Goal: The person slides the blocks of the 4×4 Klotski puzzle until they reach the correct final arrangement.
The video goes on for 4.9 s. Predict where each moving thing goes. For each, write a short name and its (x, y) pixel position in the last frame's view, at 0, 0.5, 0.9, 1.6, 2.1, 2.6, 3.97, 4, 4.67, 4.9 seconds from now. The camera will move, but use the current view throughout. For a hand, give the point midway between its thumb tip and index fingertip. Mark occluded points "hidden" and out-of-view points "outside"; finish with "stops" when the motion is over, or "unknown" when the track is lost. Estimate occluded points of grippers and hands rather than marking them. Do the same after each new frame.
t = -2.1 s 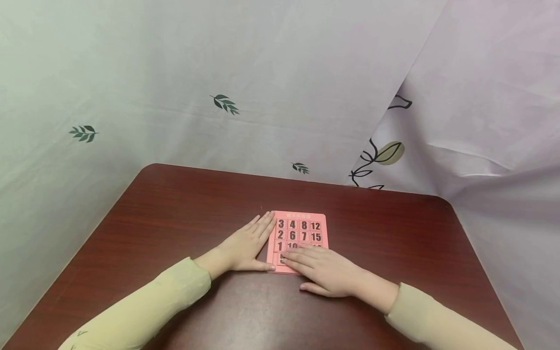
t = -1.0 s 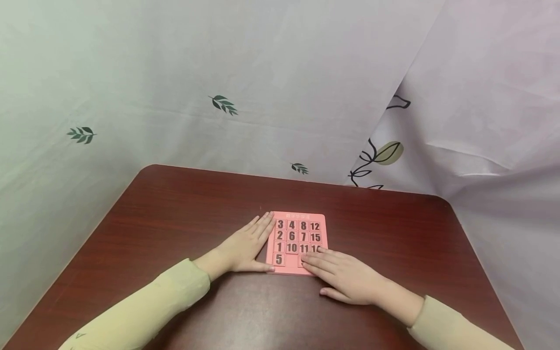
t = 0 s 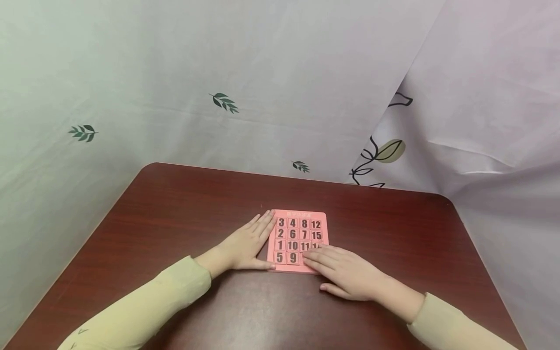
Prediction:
pink number 13 tile: hidden (317, 260) (316, 260) (305, 259) stops
pink number 14 tile: (317, 246) (317, 246) (317, 246) (317, 246) (317, 248) (318, 256) (319, 261) stops
pink number 15 tile: (317, 235) (317, 235) (317, 235) (317, 235) (317, 235) (317, 235) (317, 236) (317, 237) (317, 248) (318, 247)
right hand: (307, 277) (321, 279) (316, 278) (309, 280) (317, 264) (321, 273) (317, 254) (317, 254) (318, 261) (319, 247)

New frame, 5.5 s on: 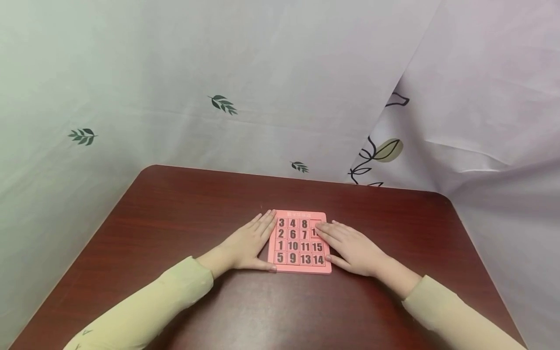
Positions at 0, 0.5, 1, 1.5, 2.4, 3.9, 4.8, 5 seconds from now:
pink number 8 tile: (304, 224) (304, 224) (305, 224) (308, 224) hidden hidden (316, 224) (316, 224)
pink number 3 tile: (282, 223) (282, 223) (282, 223) (282, 223) (282, 223) (283, 223) (294, 223) (294, 223)
right hand: (317, 247) (314, 247) (304, 239) (307, 240) (303, 238) (280, 237) (287, 248) (283, 255)

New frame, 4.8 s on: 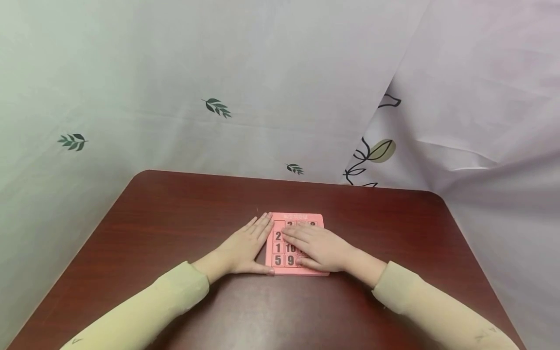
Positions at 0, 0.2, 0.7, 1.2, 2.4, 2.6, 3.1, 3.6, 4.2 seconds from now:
pink number 9 tile: (291, 261) (291, 261) (291, 261) hidden hidden hidden (290, 259) (290, 260) (279, 259)
pink number 2 tile: (278, 236) (278, 236) (279, 225) stops
pink number 1 tile: (278, 248) (278, 248) (278, 248) (278, 247) (279, 235) stops
pink number 5 tile: (277, 261) (277, 261) (277, 261) (277, 261) (278, 248) stops
right hand: (284, 250) (280, 258) (278, 245) (281, 268) (282, 274) (283, 271) (297, 282) (295, 280) (286, 279)

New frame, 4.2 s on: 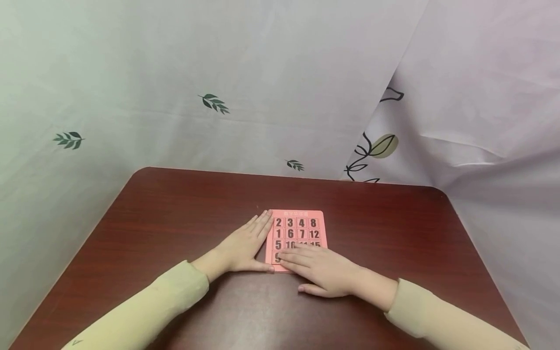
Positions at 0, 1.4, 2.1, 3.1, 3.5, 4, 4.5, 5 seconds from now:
pink number 15 tile: (315, 245) (315, 245) (315, 245) (315, 247) (317, 258) stops
pink number 12 tile: (314, 234) (314, 234) (314, 234) (314, 234) (314, 234) (314, 234) (315, 245) (315, 246)
right hand: (286, 277) (312, 276) (321, 280) (318, 262) (320, 276) (318, 254) (318, 264) (317, 253)

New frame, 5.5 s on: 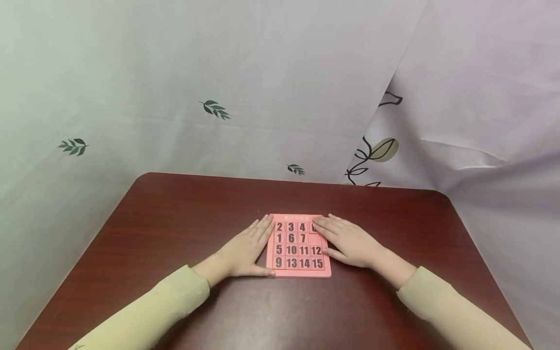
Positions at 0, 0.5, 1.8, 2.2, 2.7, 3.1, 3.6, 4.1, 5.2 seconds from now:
pink number 1 tile: (279, 238) (279, 238) (279, 238) (279, 238) (279, 238) (279, 238) (279, 238) (279, 238) (280, 226)
right hand: (314, 241) (315, 254) (312, 242) (298, 241) (291, 242) (300, 243) (280, 242) (290, 242) (284, 246)

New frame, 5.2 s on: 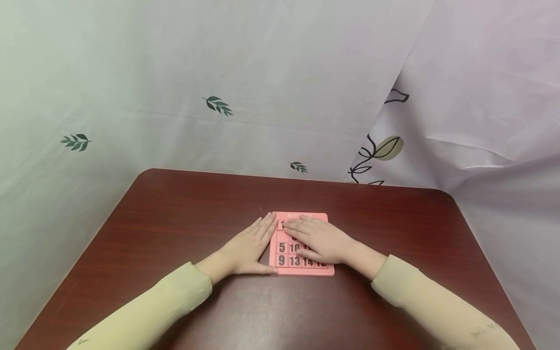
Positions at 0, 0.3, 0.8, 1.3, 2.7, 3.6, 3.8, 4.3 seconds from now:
pink number 9 tile: (282, 261) (282, 261) (282, 261) (282, 261) (282, 247) stops
pink number 13 tile: (295, 261) (295, 261) (295, 261) (295, 261) hidden (282, 261) stops
pink number 5 tile: (282, 248) (282, 248) (282, 247) (282, 237) stops
right hand: (286, 244) (285, 248) (286, 272) (284, 258) (291, 276) (288, 286) (292, 283) (313, 285)

